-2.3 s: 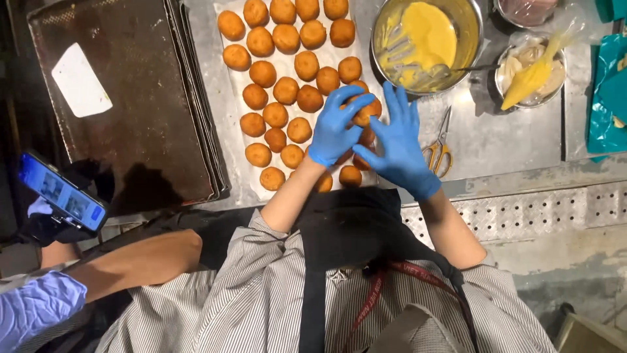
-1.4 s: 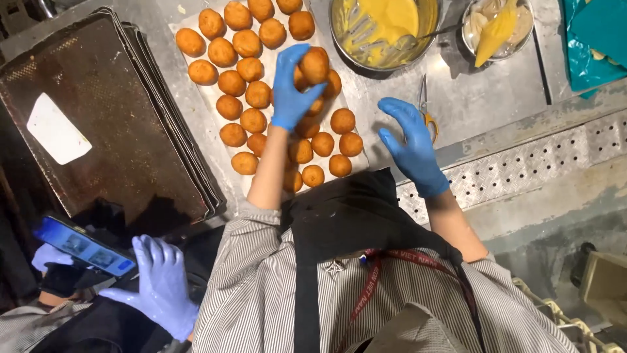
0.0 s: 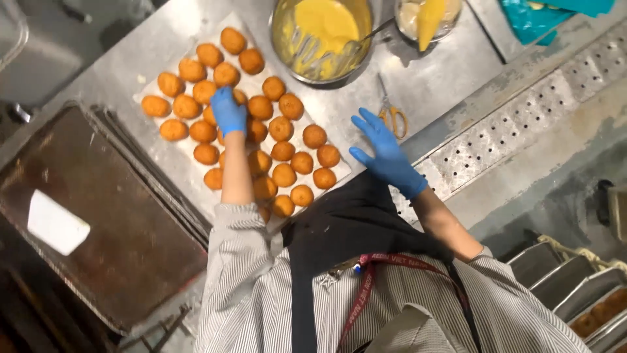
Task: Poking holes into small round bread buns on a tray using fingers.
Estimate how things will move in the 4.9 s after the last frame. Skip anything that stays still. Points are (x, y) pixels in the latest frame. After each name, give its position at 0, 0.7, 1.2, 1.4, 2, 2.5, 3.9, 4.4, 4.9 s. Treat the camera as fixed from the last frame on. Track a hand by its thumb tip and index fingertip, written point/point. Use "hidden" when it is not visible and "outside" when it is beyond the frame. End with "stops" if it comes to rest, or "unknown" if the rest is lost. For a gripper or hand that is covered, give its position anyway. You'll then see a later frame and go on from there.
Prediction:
round golden bun: (260, 108) (255, 96) (342, 106) (342, 104) (339, 104) (338, 102) (258, 79) stops
left hand: (242, 101)/(233, 87) (279, 111)/(265, 88) (355, 120)/(331, 91) (353, 117)/(331, 93) (352, 114)/(327, 93) (349, 112)/(339, 93) (257, 83)/(253, 71) (272, 87)/(264, 69) (292, 90)/(272, 70)
right hand: (353, 151)/(354, 118) outside (354, 129)/(354, 107) (354, 128)/(359, 100) (360, 127)/(361, 105) (351, 131)/(358, 108) (365, 143)/(357, 117) (372, 141)/(366, 114) (370, 132)/(364, 110)

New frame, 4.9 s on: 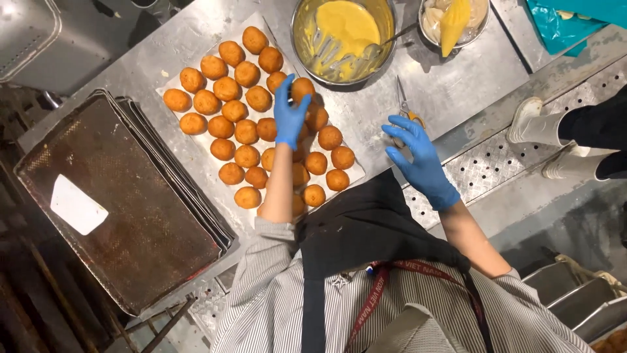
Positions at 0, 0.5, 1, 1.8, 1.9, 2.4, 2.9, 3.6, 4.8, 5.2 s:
round golden bun: (302, 91) (346, 111) (360, 111) (284, 98) (286, 98) stops
round golden bun: (316, 118) (316, 118) (316, 118) (316, 118) (316, 118) (301, 127) (324, 160) (301, 160) (303, 114) (306, 116)
left hand: (311, 98)/(292, 77) (363, 127)/(333, 99) (361, 122)/(343, 102) (289, 107)/(278, 88) (290, 106)/(282, 85) (307, 133)/(313, 113) (337, 152)/(324, 120) (333, 131)/(296, 114) (309, 124)/(301, 102) (311, 124)/(303, 101)
right hand: (386, 148)/(382, 127) (359, 147)/(358, 120) (355, 141)/(365, 116) (379, 134)/(378, 108) (376, 132)/(374, 107) (378, 131)/(376, 113) (333, 154)/(336, 122) (329, 149)/(331, 129) (369, 131)/(363, 111) (371, 135)/(367, 114)

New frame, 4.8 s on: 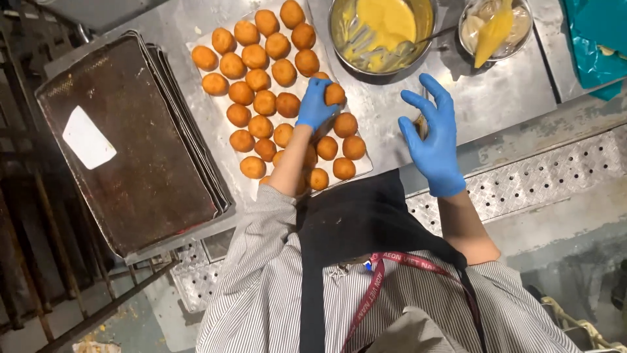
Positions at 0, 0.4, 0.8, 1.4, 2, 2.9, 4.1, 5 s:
round golden bun: hidden hidden (319, 98) (365, 97) (405, 96) (408, 87) (314, 114) (314, 114)
round golden bun: (288, 105) (288, 105) (288, 105) (288, 105) (288, 105) (288, 105) (296, 110) (345, 97)
left hand: (335, 108)/(333, 85) (337, 110)/(333, 85) (325, 110)/(318, 87) (381, 116)/(360, 76) (410, 115)/(402, 70) (396, 100)/(404, 72) (331, 125)/(317, 100) (359, 115)/(330, 79)
right hand: (403, 115)/(402, 93) (404, 121)/(405, 98) (397, 120)/(397, 97) (371, 120)/(382, 76) (423, 107)/(437, 75) (417, 115)/(430, 94) (380, 138)/(379, 113) (355, 139)/(349, 106)

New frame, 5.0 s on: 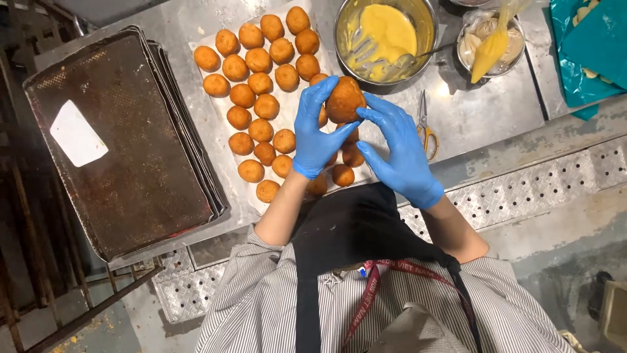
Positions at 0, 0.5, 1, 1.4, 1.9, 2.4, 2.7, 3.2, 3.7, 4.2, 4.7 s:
round golden bun: (345, 100) (352, 104) (361, 110) (371, 115) (393, 140) (387, 132) (375, 115) (377, 113) (364, 129) (293, 101) (300, 101)
left hand: (361, 120)/(335, 82) (369, 122)/(340, 85) (373, 128)/(347, 91) (376, 136)/(353, 93) (403, 169)/(388, 107) (384, 149)/(374, 131) (380, 139)/(362, 100) (364, 124)/(361, 103) (358, 139)/(364, 120) (300, 108)/(294, 96) (276, 109)/(274, 96)
right hand: (357, 144)/(354, 110) (361, 141)/(362, 110) (376, 137)/(376, 110) (381, 129)/(396, 99) (393, 145)/(394, 111) (377, 153)/(401, 106) (376, 145)/(400, 98) (360, 143)/(376, 118) (355, 149)/(364, 134) (368, 144)/(369, 112) (382, 140)/(382, 114)

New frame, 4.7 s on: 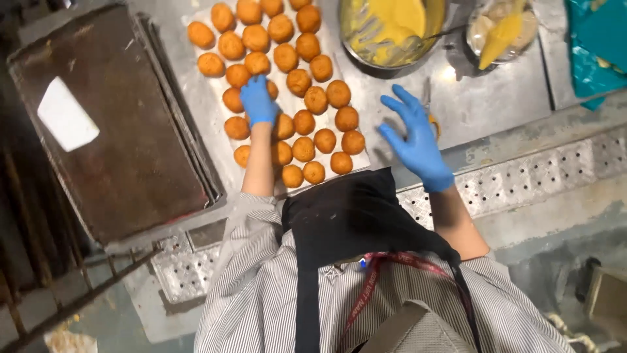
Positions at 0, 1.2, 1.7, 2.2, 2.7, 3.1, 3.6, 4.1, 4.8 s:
round golden bun: (267, 90) (412, 96) (266, 84) (267, 92) stops
round golden bun: (233, 99) (233, 99) (233, 99) (226, 107) (376, 118) (373, 121) (352, 118) (292, 95) (209, 102)
left hand: (269, 92)/(267, 78) (381, 109)/(384, 82) (270, 83)/(258, 71) (228, 97)/(221, 94) (365, 116)/(343, 80) (361, 115)/(356, 91) (350, 113)/(346, 90) (295, 104)/(289, 79) (255, 121)/(248, 101)
right hand: (381, 126)/(381, 98) (372, 128)/(383, 103) (381, 135)/(385, 98) (386, 132)/(388, 101) (363, 134)/(361, 103) (361, 135)/(368, 117) (338, 137)/(354, 117) (346, 134)/(336, 109) (360, 124)/(354, 96)

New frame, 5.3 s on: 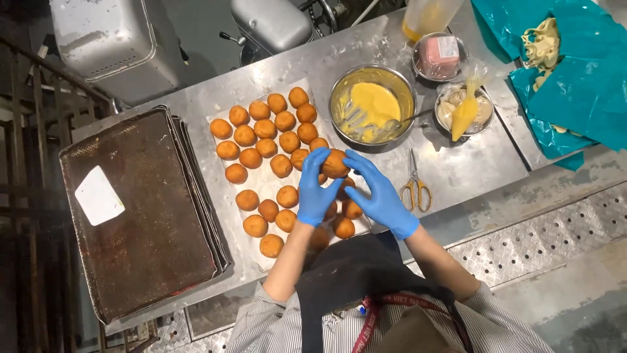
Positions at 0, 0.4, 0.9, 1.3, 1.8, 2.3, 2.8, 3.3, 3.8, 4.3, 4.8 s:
round golden bun: (334, 164) (344, 168) (339, 172) (336, 176) (271, 176) (268, 175) stops
round golden bun: (247, 200) (247, 200) (247, 200) (247, 200) (247, 200) (262, 180) (321, 160) (332, 167) (330, 182) (253, 191) (253, 191)
round golden bun: (256, 226) (256, 226) (256, 226) (256, 226) (256, 226) (256, 226) (256, 226) (256, 226) (256, 226) (265, 225) (295, 181)
left hand: (345, 176)/(331, 154) (347, 179)/(341, 159) (343, 178)/(336, 159) (338, 178)/(333, 160) (273, 185)/(263, 171) (275, 187)/(255, 173) (338, 172)/(316, 149) (337, 178)/(333, 162) (322, 187)/(323, 173) (260, 222)/(251, 205) (309, 192)/(286, 169)
right hand: (347, 189)/(345, 162) (346, 192)/(351, 172) (334, 199)/(340, 176) (330, 205)/(335, 185) (351, 197)/(348, 169) (363, 188)/(356, 165) (340, 197)/(333, 173) (340, 192)/(340, 168) (337, 204)/(330, 179) (354, 194)/(348, 166) (335, 210)/(326, 184)

